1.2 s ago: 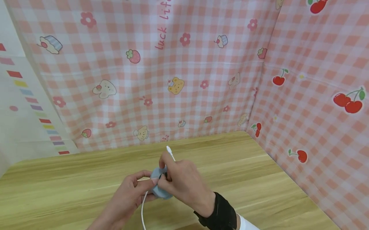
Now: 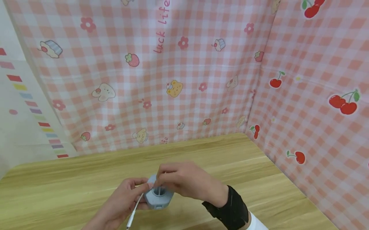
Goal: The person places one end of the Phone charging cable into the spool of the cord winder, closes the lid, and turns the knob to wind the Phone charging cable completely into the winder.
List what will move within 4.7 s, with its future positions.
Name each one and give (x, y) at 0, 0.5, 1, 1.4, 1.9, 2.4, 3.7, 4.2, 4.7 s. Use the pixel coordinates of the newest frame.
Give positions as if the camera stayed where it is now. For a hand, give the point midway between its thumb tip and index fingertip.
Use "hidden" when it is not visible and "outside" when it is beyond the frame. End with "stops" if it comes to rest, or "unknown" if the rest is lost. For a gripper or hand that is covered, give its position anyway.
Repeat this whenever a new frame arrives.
light blue cord winder: (159, 193) (160, 193) (159, 186) (158, 182) (158, 187) (157, 182) (164, 203) (161, 199) (159, 193)
white phone charging cable: (136, 207) (141, 205) (141, 200) (138, 198) (143, 201) (145, 199) (143, 203) (141, 200) (140, 196)
left hand: (158, 181) (160, 182) (158, 177) (155, 174) (157, 178) (156, 176) (163, 187) (160, 183) (156, 179)
right hand: (159, 184) (161, 183) (162, 176) (165, 165) (160, 181) (163, 177) (161, 195) (159, 190) (158, 185)

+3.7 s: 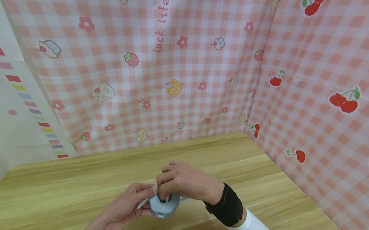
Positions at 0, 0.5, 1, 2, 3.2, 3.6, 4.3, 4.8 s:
light blue cord winder: (164, 203) (161, 199) (160, 193) (156, 178) (159, 194) stops
white phone charging cable: (143, 203) (141, 200) (140, 196) (139, 189) hidden hidden hidden hidden
left hand: (163, 187) (160, 183) (156, 179) (151, 171) (156, 195) (157, 192) stops
right hand: (161, 194) (159, 189) (158, 185) (158, 175) (159, 192) stops

